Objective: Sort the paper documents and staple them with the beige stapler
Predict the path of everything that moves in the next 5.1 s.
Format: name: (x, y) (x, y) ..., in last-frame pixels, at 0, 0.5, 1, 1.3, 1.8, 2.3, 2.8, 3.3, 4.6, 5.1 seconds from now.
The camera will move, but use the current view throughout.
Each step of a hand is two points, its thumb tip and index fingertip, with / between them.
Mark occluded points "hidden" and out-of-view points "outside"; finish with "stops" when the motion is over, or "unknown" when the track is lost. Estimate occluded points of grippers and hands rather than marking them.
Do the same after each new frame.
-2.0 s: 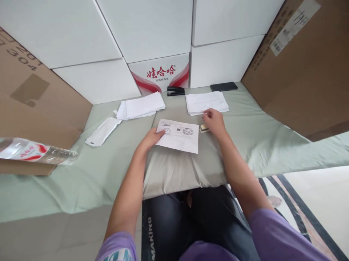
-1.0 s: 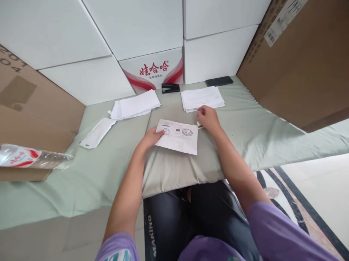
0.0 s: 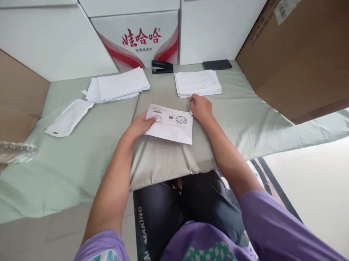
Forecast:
beige stapler: (198, 112) (203, 109) (203, 109) (203, 108) (200, 111) (201, 112) (196, 111) (199, 109) (203, 107) (203, 107)
stamped paper document: (170, 124) (169, 124) (166, 126) (166, 125) (166, 126) (167, 126) (165, 125) hidden (130, 114) (145, 111)
left hand: (157, 119)/(158, 118) (156, 119)/(157, 118) (192, 115)/(189, 112) (192, 115)/(191, 112) (192, 114)/(190, 112) (192, 114)/(189, 112) (190, 115)/(188, 111) unknown
right hand: (194, 102)/(190, 103) (192, 103)/(189, 103) (190, 109)/(189, 105) (190, 108)/(189, 104) (188, 100)/(188, 102) (188, 97)/(187, 94) (191, 94)/(189, 92) (197, 89)/(194, 91) (162, 113)/(160, 116) (168, 104)/(165, 105)

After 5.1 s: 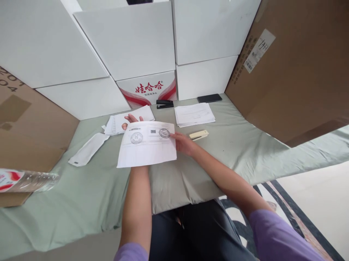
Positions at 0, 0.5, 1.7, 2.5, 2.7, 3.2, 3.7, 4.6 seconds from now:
stamped paper document: (148, 144) (190, 113) (194, 113) stops
white paper sheets: hidden hidden (131, 118) (130, 118) (129, 122) (118, 124) (120, 123) (142, 118)
right hand: (167, 136)/(165, 136) (202, 105)/(200, 105) (154, 121)/(147, 116) (150, 124)/(146, 123) (156, 124)/(149, 114) (153, 121)/(149, 120) (152, 119)/(150, 121) (165, 132)/(168, 127)

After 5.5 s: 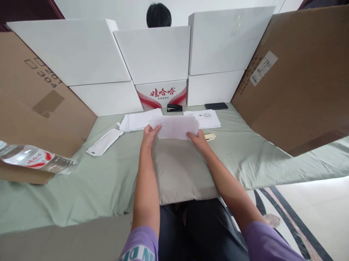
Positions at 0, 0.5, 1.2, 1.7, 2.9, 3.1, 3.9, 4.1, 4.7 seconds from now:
white paper sheets: (174, 128) (176, 134) (173, 130) (171, 131) (181, 147) (177, 145) (188, 160) stops
left hand: (160, 125)/(158, 123) (160, 124)/(159, 124) (160, 126)/(159, 123) (161, 127)/(159, 123) (173, 137)/(172, 131) (172, 137)/(172, 133) (190, 140)/(190, 145) (189, 141)/(192, 143) (190, 142)/(195, 142)

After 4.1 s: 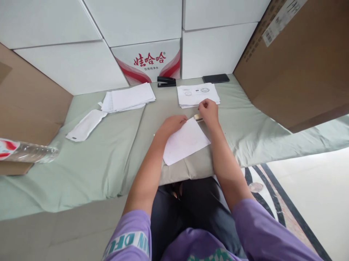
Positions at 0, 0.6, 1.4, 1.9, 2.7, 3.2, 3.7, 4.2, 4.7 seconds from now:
white paper sheets: (184, 141) (184, 141) (185, 142) (185, 142) (186, 142) (187, 144) (182, 140) (171, 113) (206, 81)
left hand: (184, 121)/(187, 123) (185, 122)/(191, 122) (191, 120)/(194, 118) unknown
right hand: (202, 105)/(200, 108) (200, 107)/(197, 109) (195, 112)/(194, 110) (196, 115)/(195, 114) (194, 109)/(193, 104) (196, 101)/(194, 103) (194, 100)/(193, 104) (181, 107)/(184, 112) (202, 91)/(199, 88)

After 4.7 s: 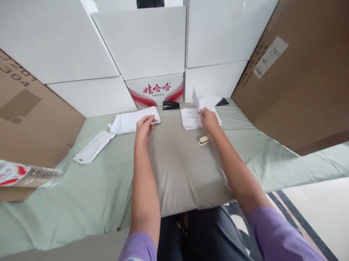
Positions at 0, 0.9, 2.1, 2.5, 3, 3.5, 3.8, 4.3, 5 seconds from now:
white paper sheets: (207, 106) (201, 115) stops
white paper sheets: (139, 119) (139, 119) (139, 119) (139, 120) (148, 117) (162, 123) (158, 126) (161, 124) (166, 123)
left hand: (154, 117)/(155, 117) (163, 121)/(163, 121) (155, 125)/(153, 116) (149, 122)/(151, 122) (148, 113)/(146, 119) (164, 121)/(162, 124) (148, 124)/(140, 123) (141, 120)/(142, 123) (152, 120)/(153, 118)
right hand: (204, 115)/(201, 112) (200, 124)/(198, 123) (194, 124)/(191, 119) (190, 123)/(189, 117) (179, 121)/(177, 123) (180, 117)/(176, 122) (174, 125)/(175, 124) (182, 125)/(178, 122) (182, 119)/(179, 108)

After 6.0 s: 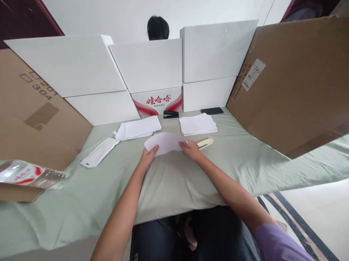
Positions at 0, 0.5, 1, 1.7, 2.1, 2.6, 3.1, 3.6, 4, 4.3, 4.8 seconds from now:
white paper sheets: (166, 142) (168, 141) (175, 158) (171, 145) (170, 146) (171, 142) (173, 142) (180, 171) (194, 173) (195, 170) (198, 172)
left hand: (158, 145)/(157, 142) (160, 146)/(160, 144) (165, 155)/(164, 149) (155, 143)/(157, 141) (156, 145)/(154, 138) (155, 144)/(153, 140) (157, 145)/(155, 142) (163, 161)/(163, 157) (178, 156)/(177, 154) (180, 156)/(178, 154) (181, 156)/(181, 156)
right hand: (179, 142)/(178, 147) (180, 144)/(176, 145) (183, 142)/(181, 144) (186, 141)/(183, 139) (186, 142)/(183, 137) (188, 138)/(188, 140) (189, 137)/(187, 136) (207, 126)/(210, 123) (208, 129)/(210, 125) (209, 129)/(211, 125) (207, 130)/(207, 127)

